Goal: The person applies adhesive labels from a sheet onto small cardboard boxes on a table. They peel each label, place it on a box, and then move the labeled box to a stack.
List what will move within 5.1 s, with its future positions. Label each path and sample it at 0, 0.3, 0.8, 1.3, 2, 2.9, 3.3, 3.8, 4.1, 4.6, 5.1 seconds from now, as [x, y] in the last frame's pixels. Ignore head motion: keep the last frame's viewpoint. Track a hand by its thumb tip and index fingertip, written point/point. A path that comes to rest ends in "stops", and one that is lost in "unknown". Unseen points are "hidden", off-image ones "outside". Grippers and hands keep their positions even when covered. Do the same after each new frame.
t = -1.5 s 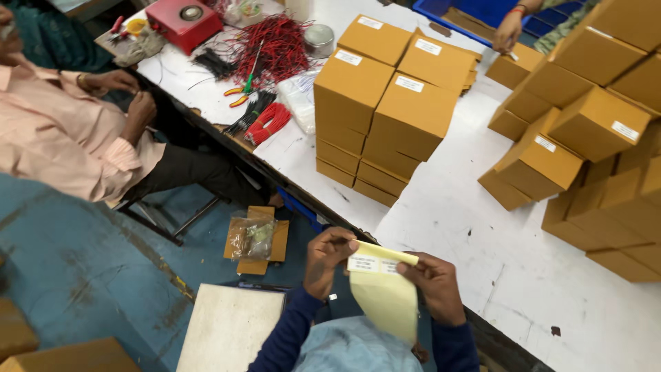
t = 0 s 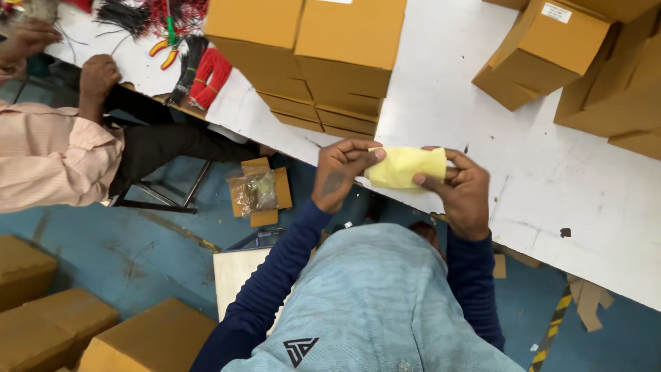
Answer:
yellow label backing sheet: [407, 167] [417, 159] [417, 112] [405, 110] [392, 99] [398, 90] stops
small brown cardboard box with white label: [348, 39] [348, 39] [353, 40] [374, 7] [357, 45] [351, 31] [351, 31] hidden hidden hidden hidden
left hand: [380, 158]/[382, 150] [385, 138]/[380, 125] [342, 109]/[388, 7] [341, 88]/outside [335, 98]/[385, 25] [385, 215]/[383, 224] [474, 285]/[500, 264] [569, 338]/[573, 340] [655, 321]/[642, 335] [590, 235]/[603, 246] [587, 259]/[590, 253]
right hand: [414, 181]/[422, 153] [424, 162]/[426, 143] [424, 119]/[425, 110] [410, 105]/[412, 96] [387, 70]/[383, 77] [419, 213]/[410, 229] [492, 296]/[510, 271] [571, 337]/[576, 319] [622, 328]/[650, 320] [629, 280]/[633, 269] [621, 295]/[615, 295]

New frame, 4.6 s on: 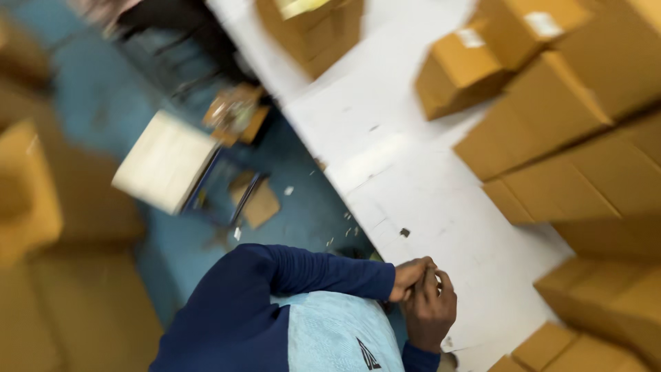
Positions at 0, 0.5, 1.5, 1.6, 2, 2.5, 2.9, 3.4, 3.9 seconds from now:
left hand: [437, 268]/[441, 283] [409, 266]/[419, 269] [427, 284]/[436, 278] [428, 290]/[439, 284] [422, 295]/[433, 291] [427, 340]/[438, 340] outside outside outside
right hand: [419, 283]/[425, 274] [408, 296]/[403, 290] [431, 287]/[418, 287] [432, 288]/[419, 290] [433, 289]/[414, 293] [439, 348]/[418, 338] outside outside outside

